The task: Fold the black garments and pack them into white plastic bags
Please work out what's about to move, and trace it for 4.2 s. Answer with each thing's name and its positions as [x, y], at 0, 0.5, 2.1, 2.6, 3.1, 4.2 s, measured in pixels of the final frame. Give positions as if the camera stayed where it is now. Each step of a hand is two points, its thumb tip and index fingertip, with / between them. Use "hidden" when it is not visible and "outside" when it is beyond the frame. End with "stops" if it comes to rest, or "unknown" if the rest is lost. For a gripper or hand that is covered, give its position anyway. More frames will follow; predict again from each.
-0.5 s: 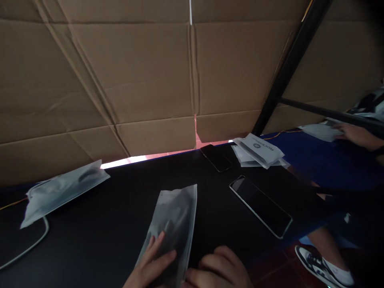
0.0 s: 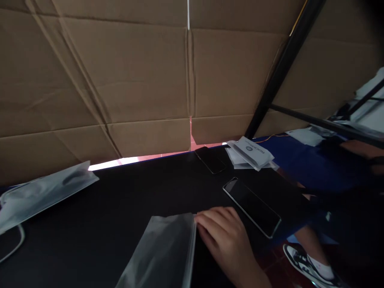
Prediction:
translucent white zip bag: [163, 256] [171, 245] [50, 258] stops
black garment: hidden hidden [198, 219] [168, 241] [174, 245] [169, 239]
right hand: [201, 224]/[193, 226] [199, 242]/[190, 217] [219, 222]/[212, 209] [219, 220]/[211, 209] [221, 200]/[220, 201] [223, 280]/outside

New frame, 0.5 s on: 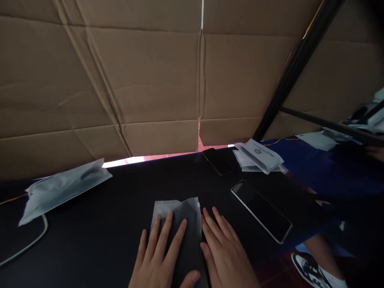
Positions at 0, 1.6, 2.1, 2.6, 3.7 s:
translucent white zip bag: [178, 242] [68, 247] stops
black garment: hidden [206, 218] [176, 238] [182, 242] [177, 236]
left hand: [190, 264]/[186, 223] [214, 246]/[220, 216] unknown
right hand: [206, 241]/[197, 216] [226, 222]/[219, 209] [226, 220]/[218, 208] [228, 201]/[227, 201] [231, 279]/outside

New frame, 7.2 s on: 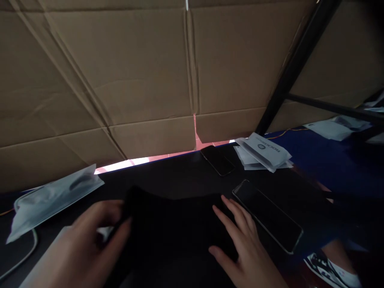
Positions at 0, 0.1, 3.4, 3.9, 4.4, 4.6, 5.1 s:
translucent white zip bag: [57, 252] [57, 252] hidden hidden [131, 236] [121, 234] [128, 245]
black garment: [171, 238] [188, 233] [180, 231] [179, 229] [176, 233] [179, 235] [192, 239]
right hand: [215, 241]/[214, 207] [216, 241]/[216, 207] [139, 281]/outside outside [171, 273]/[162, 244] [184, 255]/[169, 238] [178, 259]/[168, 247]

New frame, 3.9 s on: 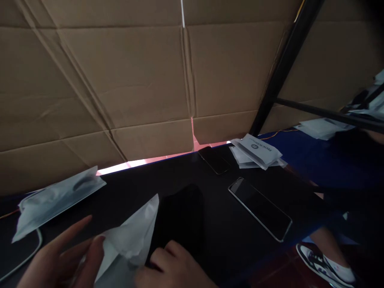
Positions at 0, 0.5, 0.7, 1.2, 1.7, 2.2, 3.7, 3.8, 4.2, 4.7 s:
translucent white zip bag: hidden [134, 232] [125, 231] [133, 238] [142, 240] [151, 235] [162, 244] [164, 241] [170, 241] [171, 242]
black garment: [179, 224] [176, 227] [180, 229] [191, 230] [194, 234] [195, 232] [185, 243] hidden hidden hidden
right hand: outside [173, 264]/[164, 237] [185, 247]/[170, 231] [179, 248]/[169, 238] [160, 282]/outside [162, 269]/[163, 267] [152, 282]/[141, 267] [171, 271]/[161, 267] [161, 275]/[151, 266] [196, 270]/[190, 256]

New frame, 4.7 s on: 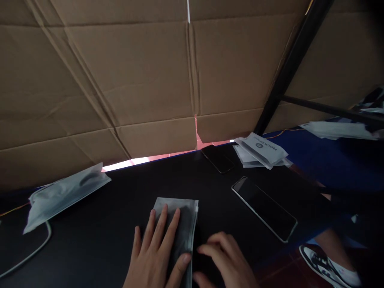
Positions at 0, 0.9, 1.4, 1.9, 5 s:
translucent white zip bag: [174, 238] [180, 256] [183, 250] [172, 243] [176, 230]
left hand: [178, 251]/[180, 216] [186, 206]/[193, 204] [194, 202]/[196, 213] [175, 210]/[174, 188] unknown
right hand: [198, 267]/[192, 253] [202, 235]/[199, 229] [200, 208]/[199, 222] [191, 264]/[187, 269] outside

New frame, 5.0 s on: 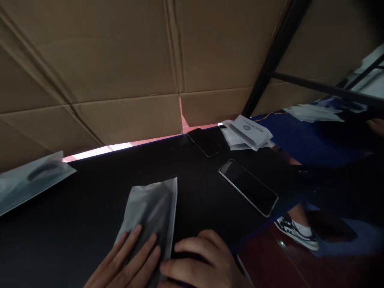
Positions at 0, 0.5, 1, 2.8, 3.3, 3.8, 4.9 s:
translucent white zip bag: [149, 228] [136, 261] hidden outside stops
black garment: hidden hidden hidden [156, 239] [165, 234] [163, 238] [159, 229]
right hand: [160, 283]/[157, 287] [183, 206]/[185, 215] [177, 246]/[168, 240] [211, 219]/[197, 203] [241, 233]/[226, 237] [217, 208]/[211, 203] [172, 223]/[177, 181]

